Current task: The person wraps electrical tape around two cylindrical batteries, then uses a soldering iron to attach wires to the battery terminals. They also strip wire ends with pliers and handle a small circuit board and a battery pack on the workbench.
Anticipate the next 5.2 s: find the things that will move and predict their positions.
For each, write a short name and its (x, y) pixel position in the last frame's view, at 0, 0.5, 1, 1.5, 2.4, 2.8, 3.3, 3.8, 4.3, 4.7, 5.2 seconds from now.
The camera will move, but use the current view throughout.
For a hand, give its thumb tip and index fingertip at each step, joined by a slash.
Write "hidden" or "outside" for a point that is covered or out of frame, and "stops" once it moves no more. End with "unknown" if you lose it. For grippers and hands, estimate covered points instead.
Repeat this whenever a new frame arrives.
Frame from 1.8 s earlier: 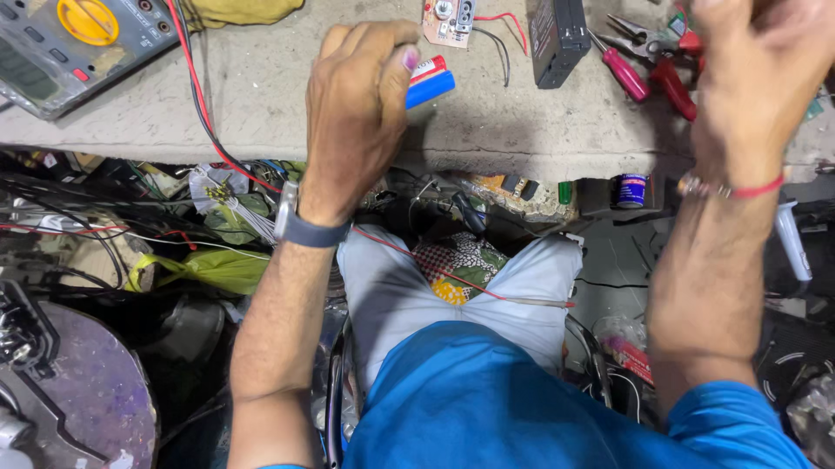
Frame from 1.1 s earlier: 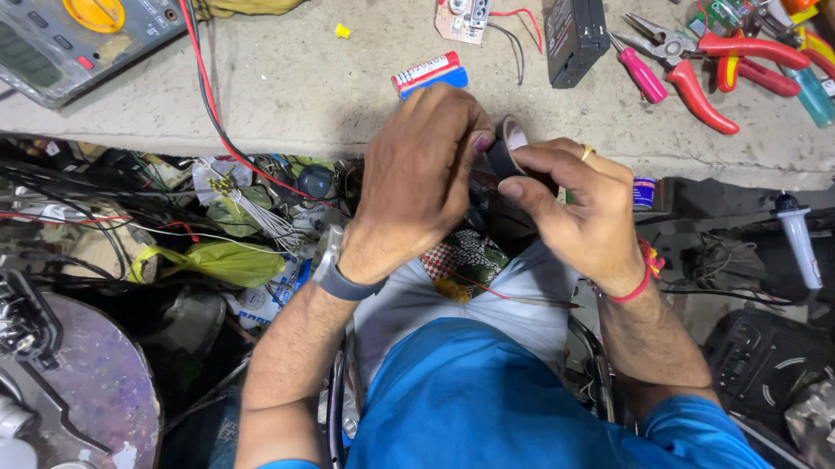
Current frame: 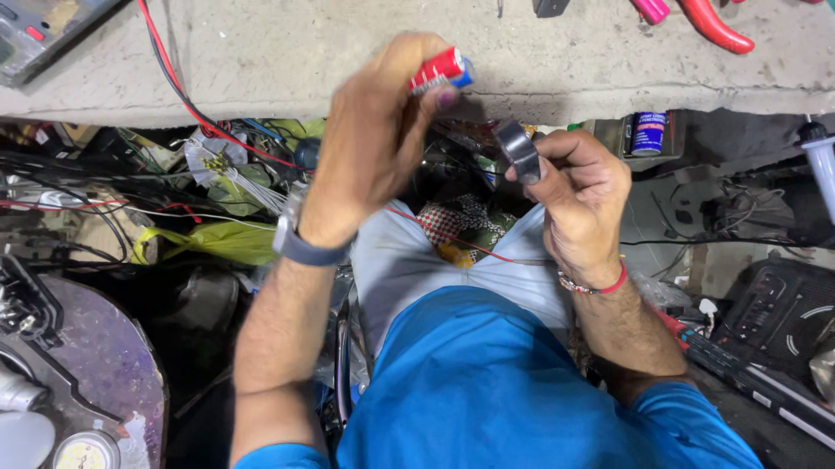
pair of red and blue cylindrical batteries: (438, 72) (460, 163) (468, 170) (459, 180) (457, 190) (452, 196) (449, 199) (432, 199) (440, 217) (444, 221) (436, 227)
roll of black electrical tape: (518, 151) (502, 164) (511, 171) (506, 176) (500, 185) (484, 185) (463, 190) (456, 214) (484, 208) (483, 210) (477, 215)
left hand: (435, 98)/(435, 62) (467, 183)/(458, 136) (477, 192)/(468, 149) (480, 187)/(472, 157) (437, 183)/(465, 171) (433, 180)/(462, 188) (434, 178)/(442, 181) (442, 218)/(437, 164) (458, 236)/(455, 200) (459, 243)/(462, 207) (423, 212)/(450, 212)
right hand: (531, 165)/(531, 159) (497, 176)/(516, 185) (498, 177)/(519, 188) (490, 179)/(516, 193) (485, 190)/(507, 202) (479, 197)/(491, 196) (474, 199)/(475, 188) (456, 233)/(460, 220) (466, 226)/(491, 222) (464, 219)/(481, 220) (467, 229)/(481, 224)

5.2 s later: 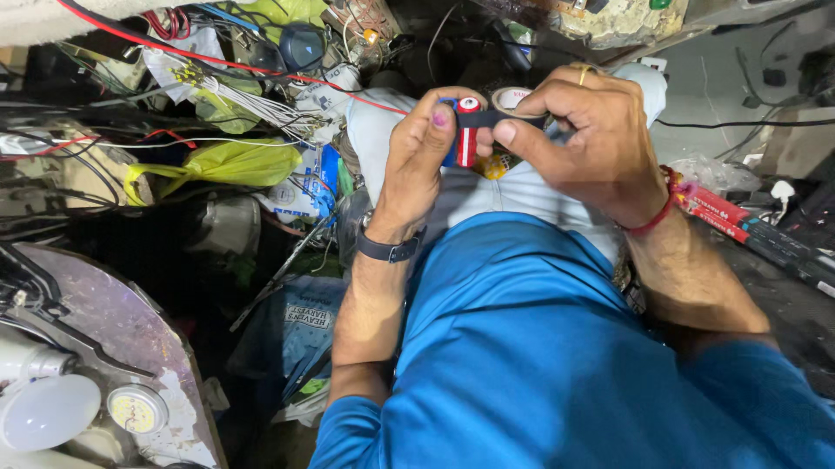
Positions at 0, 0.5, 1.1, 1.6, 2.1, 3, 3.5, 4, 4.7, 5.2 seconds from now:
pair of red and blue cylindrical batteries: (462, 132) (467, 145) (475, 115) (467, 125) (469, 147) (475, 144) (450, 141) (464, 153) (470, 162) (467, 147)
roll of black electrical tape: (517, 106) (512, 111) (507, 124) (494, 137) (530, 146) (515, 140) (475, 154) (516, 140) (505, 146) (481, 170)
left hand: (444, 110)/(479, 104) (443, 127)/(473, 105) (467, 123)/(474, 88) (459, 120)/(473, 94) (446, 132)/(472, 108) (461, 118)/(479, 106) (450, 133)/(460, 112) (451, 143)/(466, 118) (457, 154)/(463, 127) (469, 145)/(475, 130)
right hand: (503, 127)/(522, 117) (494, 126)/(512, 122) (477, 128)/(495, 120) (481, 158)/(493, 143) (490, 151)/(527, 155) (479, 147)/(496, 146) (466, 176)/(481, 157) (496, 149)/(515, 147) (485, 162)/(498, 160) (471, 190)/(486, 166)

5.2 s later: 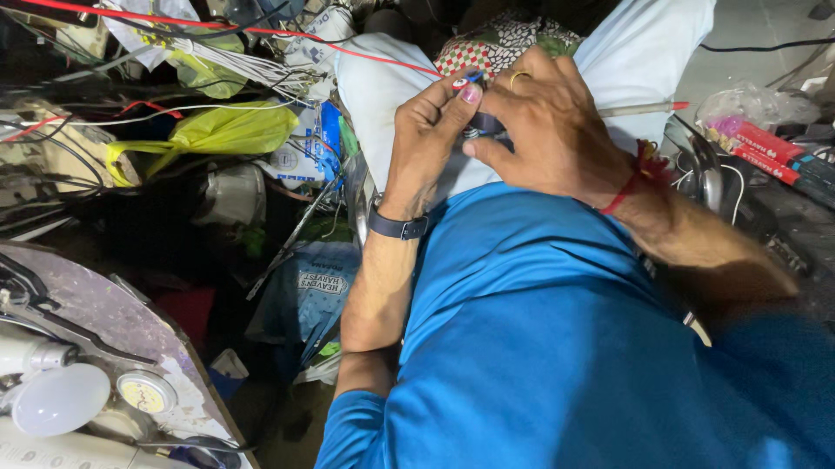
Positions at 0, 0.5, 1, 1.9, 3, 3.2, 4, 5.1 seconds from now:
pair of red and blue cylindrical batteries: (470, 94) (472, 115) (468, 126) (465, 103) (474, 131) (478, 130) (478, 118) (475, 126)
roll of black electrical tape: (485, 121) (536, 124) (544, 119) (505, 124) (520, 124) (524, 125) (516, 140) (522, 133)
left hand: (472, 91)/(479, 72) (452, 92)/(478, 77) (446, 105)/(473, 87) (479, 99)/(487, 80) (457, 110)/(488, 111) (460, 104)/(492, 109) (473, 105)/(491, 103) (452, 106)/(482, 95)
right hand: (474, 145)/(491, 115) (499, 149)/(548, 141) (511, 134)/(548, 136) (479, 128)/(501, 119) (491, 147)/(521, 135) (496, 150)/(515, 134) (492, 153)/(515, 148) (490, 146)/(505, 137)

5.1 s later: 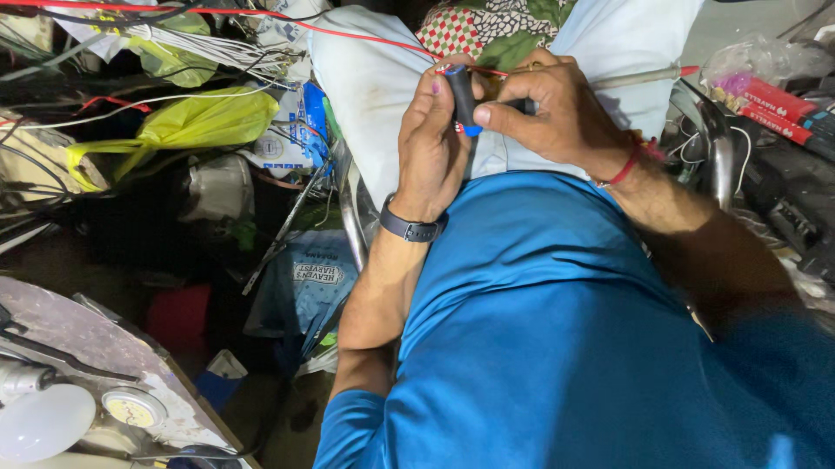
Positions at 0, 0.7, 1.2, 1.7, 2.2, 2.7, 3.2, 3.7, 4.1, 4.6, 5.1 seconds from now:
pair of red and blue cylindrical batteries: (463, 100) (454, 89) (462, 105) (477, 116) (470, 78) (467, 99) (465, 100) (478, 106) (486, 100) (460, 83) (473, 108)
roll of black electrical tape: (515, 106) (485, 126) (528, 108) (525, 115) (494, 130) (533, 116) (537, 111) (530, 113) (520, 113) (499, 118) (525, 139)
left hand: (437, 80)/(469, 65) (454, 92)/(458, 61) (460, 105)/(473, 72) (464, 113)/(477, 90) (484, 80)/(487, 60) (454, 90)/(488, 74) (445, 85)/(484, 68) (463, 89)/(491, 80) (469, 81)/(488, 56) (464, 58)/(478, 51) (464, 94)/(492, 70)
right hand: (481, 122)/(497, 111) (474, 158)/(487, 127) (507, 131)/(532, 118) (507, 139)/(522, 121) (478, 141)/(483, 104) (510, 136)/(533, 118) (506, 135)/(547, 120) (501, 140)/(534, 123) (487, 137)/(516, 121) (481, 141)/(510, 129) (498, 160)/(534, 149)

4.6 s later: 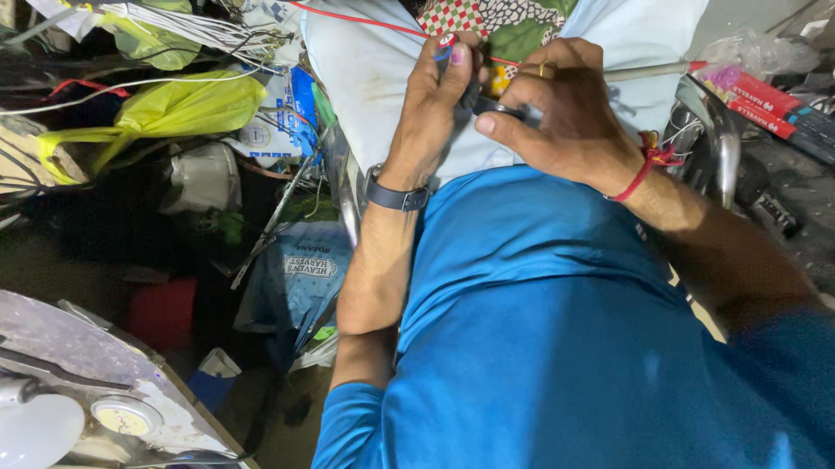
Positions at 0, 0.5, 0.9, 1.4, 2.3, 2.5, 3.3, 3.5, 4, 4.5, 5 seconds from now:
pair of red and blue cylindrical batteries: (461, 72) (477, 99) (477, 97) (476, 103) (484, 135) (479, 127) (546, 185) (554, 210) (221, 70) outside hidden
roll of black electrical tape: (501, 109) (529, 132) (534, 119) (533, 114) (528, 143) (533, 126) (599, 150) (627, 181) hidden hidden hidden
left hand: (467, 46)/(479, 39) (470, 84)/(497, 59) (462, 68)/(492, 49) (461, 73)/(487, 67) (508, 159)/(487, 114) (518, 170)/(499, 128) (588, 237)/(549, 208) (585, 254)/(540, 229) (333, 62)/outside outside unknown
right hand: (483, 133)/(512, 121) (500, 153)/(537, 143) (502, 140)/(543, 134) (504, 137)/(530, 121) (506, 158)/(512, 143) (522, 155)/(527, 145) (578, 197)/(580, 167) (593, 225)/(604, 202) unknown

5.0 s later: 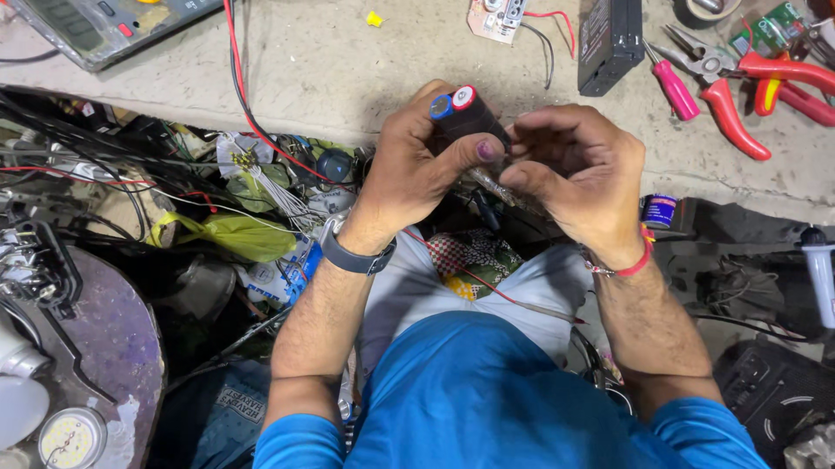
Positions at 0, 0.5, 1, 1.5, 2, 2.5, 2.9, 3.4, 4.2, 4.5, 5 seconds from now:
pair of red and blue cylindrical batteries: (470, 124) (486, 136) (474, 86) (492, 100) (481, 107) (481, 107) (481, 107) (481, 107) (481, 107) (488, 98) (470, 77)
small circuit board with red and black wires: (496, 17) (496, 17) (496, 17) (496, 17) (496, 17) (496, 17) (496, 17) (496, 17) (496, 17) (496, 17) outside
left hand: (497, 143)/(490, 128) (499, 166)/(496, 136) (461, 110)/(462, 72) (473, 114)/(459, 94) (437, 117)/(432, 72) (423, 160)/(422, 120) (395, 168)/(372, 195) (359, 139)/(359, 164) (419, 148)/(393, 123) (498, 131)/(482, 73) (490, 84)/(470, 47)
right hand: (504, 163)/(526, 119) (514, 154)/(520, 136) (614, 115)/(614, 111) (609, 128)/(610, 137) (615, 102)/(631, 101) (618, 104)/(619, 82) (603, 107)/(632, 108) (637, 97)/(655, 85) (613, 107)/(598, 89) (585, 100)/(573, 83) (538, 36)/(535, 20)

